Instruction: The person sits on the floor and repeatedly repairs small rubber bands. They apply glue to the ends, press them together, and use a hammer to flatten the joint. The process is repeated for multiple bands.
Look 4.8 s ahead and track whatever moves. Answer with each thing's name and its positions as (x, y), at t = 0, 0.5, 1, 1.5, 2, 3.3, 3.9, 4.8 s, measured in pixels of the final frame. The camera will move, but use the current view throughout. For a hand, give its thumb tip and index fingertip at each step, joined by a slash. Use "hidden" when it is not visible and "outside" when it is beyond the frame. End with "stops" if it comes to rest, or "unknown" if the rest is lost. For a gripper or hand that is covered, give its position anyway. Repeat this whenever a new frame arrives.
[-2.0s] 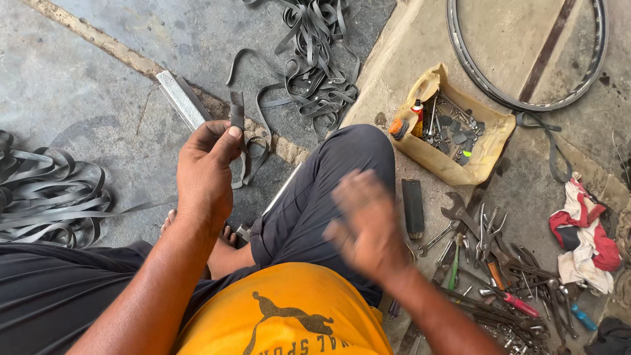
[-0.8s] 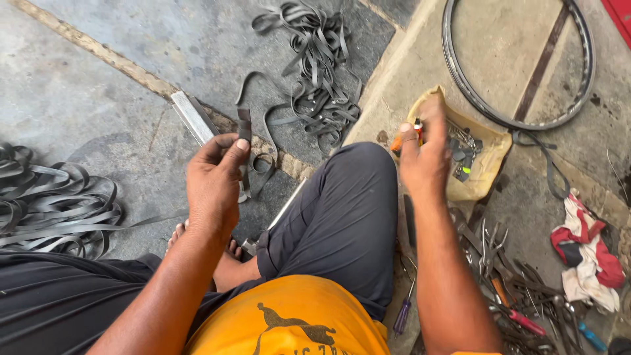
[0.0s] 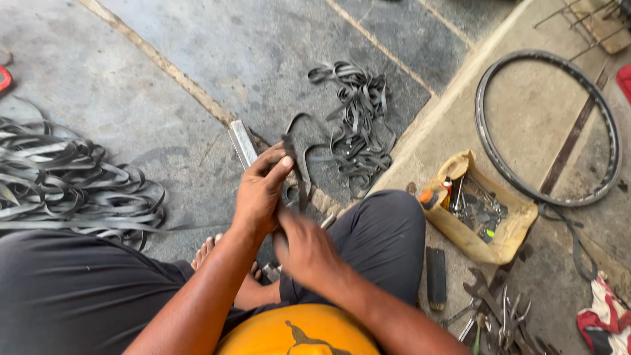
long grey rubber strip: (289, 148) (283, 148) (289, 152) (282, 148) (307, 189) (328, 192) (326, 199) (323, 206)
dark rubber band strip: (304, 185) (291, 189) (302, 188) (293, 193) (323, 195) (360, 198) (344, 204) (334, 205)
left hand: (288, 163)/(288, 157) (284, 163)/(284, 157) (288, 164)/(287, 159) (282, 162)/(280, 155) (304, 178)/(307, 177) (321, 193)/(317, 193) (319, 203)/(324, 197) (321, 208)/(325, 207)
right hand: (278, 231)/(279, 205) (274, 246)/(279, 216) (272, 256)/(277, 209) (278, 244)/(282, 217) (334, 204)/(331, 194) (361, 205)/(363, 195) (345, 205)/(348, 200) (332, 204)/(339, 201)

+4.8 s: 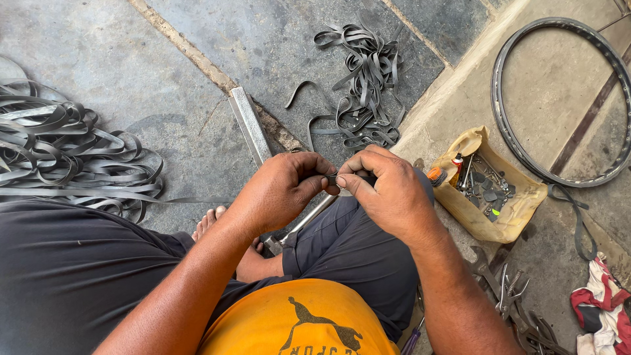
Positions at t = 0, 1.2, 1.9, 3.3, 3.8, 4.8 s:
long grey rubber strip: (329, 179) (273, 142) (266, 135) (268, 133) (268, 133) (265, 138)
dark rubber band strip: (341, 179) (319, 123) (303, 122) (319, 119) (316, 117) (311, 122)
steel hammer: (308, 218) (308, 218) (310, 210) (284, 128) (281, 129) (279, 133)
left hand: (327, 182)/(332, 181) (271, 141)/(268, 144) (264, 138)/(256, 149) (263, 136)/(262, 140) stops
right hand: (340, 178)/(347, 176) (409, 148)/(414, 135) (286, 224)/(287, 221) (283, 140)/(292, 130) (280, 140)/(288, 127) (285, 145)/(291, 128)

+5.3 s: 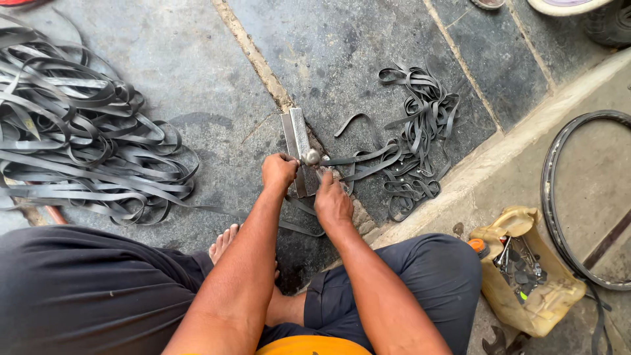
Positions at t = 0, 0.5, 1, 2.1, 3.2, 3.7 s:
long grey rubber strip: (299, 163) (300, 161) (301, 161) (336, 186) (389, 178) (432, 209)
dark rubber band strip: (347, 160) (350, 159) (350, 159) (369, 180) (386, 211) (421, 183)
steel hammer: (318, 170) (318, 168) (320, 163) (345, 245) stops
left hand: (296, 161)/(295, 164) (297, 162)/(295, 164) (296, 162)/(295, 165) (336, 186)/(328, 181) (384, 191)/(393, 168) (427, 226)/(434, 188)
right hand: (321, 184)/(330, 169) (322, 186)/(328, 181) (323, 181)/(331, 175) (370, 203)/(389, 190) (485, 348)/(493, 338) outside

